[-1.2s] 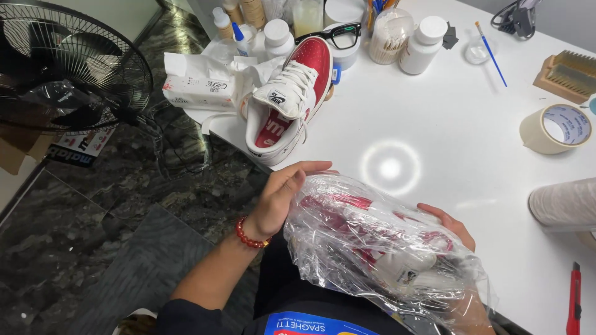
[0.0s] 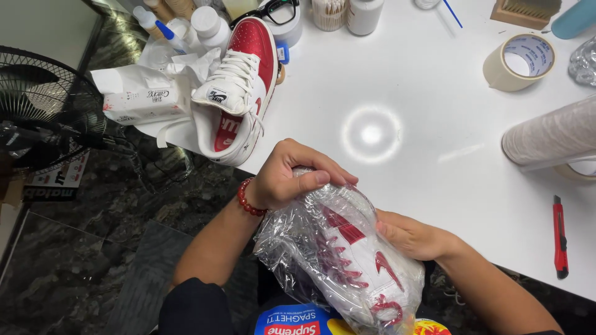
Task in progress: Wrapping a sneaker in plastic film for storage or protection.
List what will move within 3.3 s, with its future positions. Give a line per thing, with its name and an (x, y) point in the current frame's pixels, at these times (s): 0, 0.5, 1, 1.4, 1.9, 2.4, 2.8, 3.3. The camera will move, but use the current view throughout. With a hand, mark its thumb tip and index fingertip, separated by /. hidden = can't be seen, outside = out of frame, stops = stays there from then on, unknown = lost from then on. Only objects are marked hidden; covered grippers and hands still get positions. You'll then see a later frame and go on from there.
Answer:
red and white sneaker wrapped in plastic film: (346, 256) (357, 191) (369, 174) (367, 162) (369, 162) (371, 159) stops
left hand: (326, 178)/(340, 181) (286, 143)/(335, 99) (324, 139)/(335, 106) (358, 126)/(351, 87) (367, 127)/(377, 95) (375, 124)/(389, 105) (365, 152)/(383, 115) (381, 181)/(385, 134)
right hand: (380, 221)/(348, 214) (405, 174)/(362, 163) (407, 141)/(400, 106) (379, 135)/(378, 105) (388, 139)/(380, 131) (384, 177)/(386, 145) (380, 169)/(376, 134) (372, 201)/(391, 149)

